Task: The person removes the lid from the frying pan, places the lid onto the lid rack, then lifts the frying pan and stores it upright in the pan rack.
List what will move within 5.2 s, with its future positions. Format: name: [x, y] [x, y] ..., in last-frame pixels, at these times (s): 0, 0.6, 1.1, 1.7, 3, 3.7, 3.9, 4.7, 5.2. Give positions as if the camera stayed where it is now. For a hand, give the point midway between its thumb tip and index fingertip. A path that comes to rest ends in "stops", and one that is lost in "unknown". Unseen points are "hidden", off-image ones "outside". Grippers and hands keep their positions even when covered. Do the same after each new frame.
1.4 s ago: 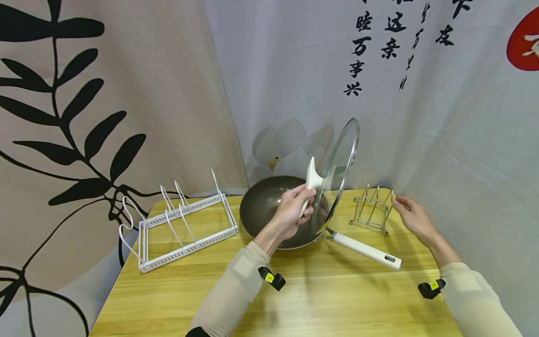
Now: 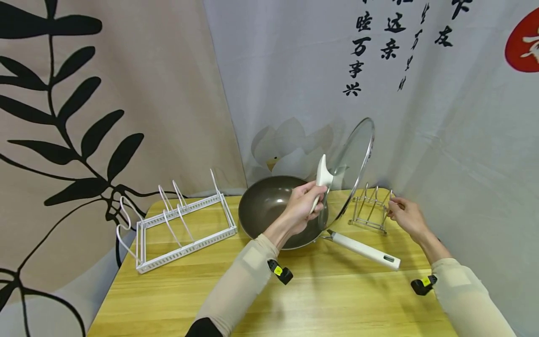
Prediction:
glass lid with white handle: [349, 174] [353, 174] [359, 171] [367, 171] [377, 172] [381, 169] [382, 167] [384, 171] [381, 174]
left hand: [323, 187] [329, 187] [336, 186] [343, 187] [354, 188] [358, 183] [359, 182] [360, 185] [361, 187]

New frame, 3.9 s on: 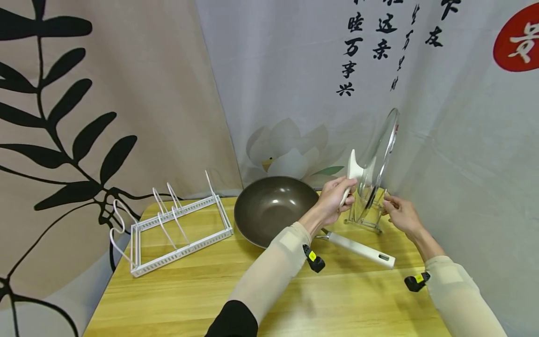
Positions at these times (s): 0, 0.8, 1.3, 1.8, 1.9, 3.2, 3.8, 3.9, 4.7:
glass lid with white handle: [376, 167] [377, 170] [375, 173] [377, 177] [377, 177] [379, 184] stops
left hand: [353, 181] [354, 184] [355, 186] [359, 188] [359, 189] [357, 197] stops

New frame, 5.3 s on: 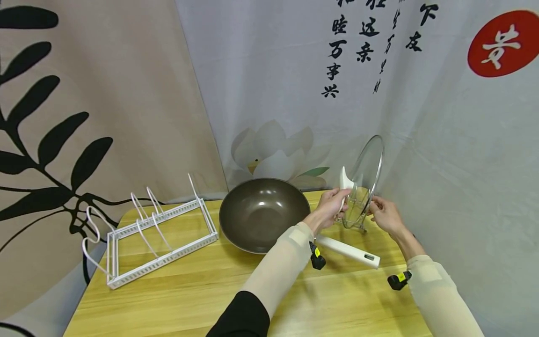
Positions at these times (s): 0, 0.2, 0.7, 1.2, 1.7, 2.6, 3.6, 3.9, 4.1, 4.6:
glass lid with white handle: [363, 183] [363, 182] [364, 183] [366, 183] [367, 183] [373, 186] [380, 188] stops
left hand: [345, 193] [345, 193] [346, 192] [347, 193] [349, 191] [355, 191] stops

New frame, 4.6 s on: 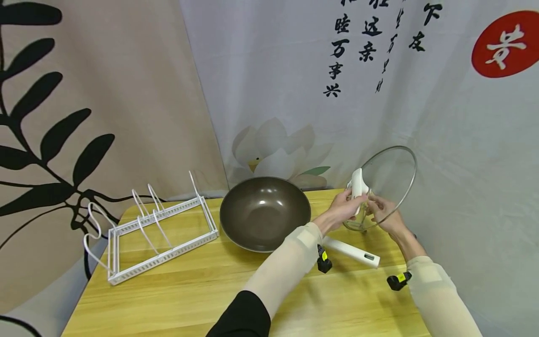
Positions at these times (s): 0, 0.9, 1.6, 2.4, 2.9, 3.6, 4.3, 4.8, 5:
left hand: [360, 193] [343, 190] [331, 191] [313, 203] [302, 210] [291, 221] [272, 231] [251, 236] [243, 239]
right hand: [363, 198] [363, 200] [369, 205] [375, 219] [375, 227] [366, 242] [345, 247] [332, 246] [329, 245]

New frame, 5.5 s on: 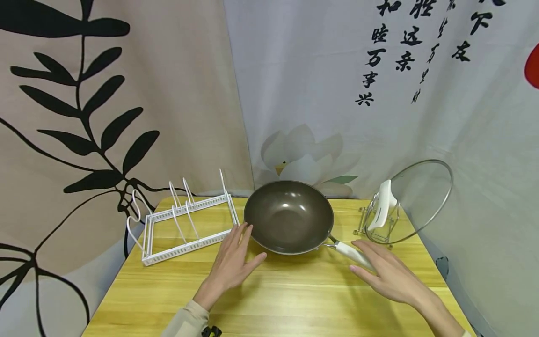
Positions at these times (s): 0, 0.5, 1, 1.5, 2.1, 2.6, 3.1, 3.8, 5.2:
right hand: [346, 253] [343, 254] [345, 256] [344, 255] [343, 258] [342, 260] [341, 262] [338, 267] [333, 276]

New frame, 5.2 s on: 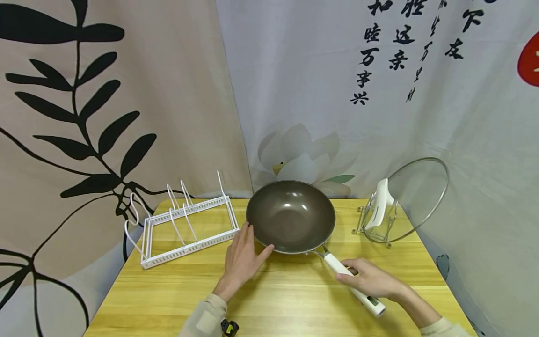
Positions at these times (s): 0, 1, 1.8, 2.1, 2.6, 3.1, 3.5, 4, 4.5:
left hand: [256, 235] [256, 231] [256, 229] [255, 228] [254, 227] [254, 225] [253, 224] stops
right hand: [330, 275] [325, 280] [319, 283] [316, 286] [315, 291] [312, 293] [309, 293] [306, 293] [300, 294]

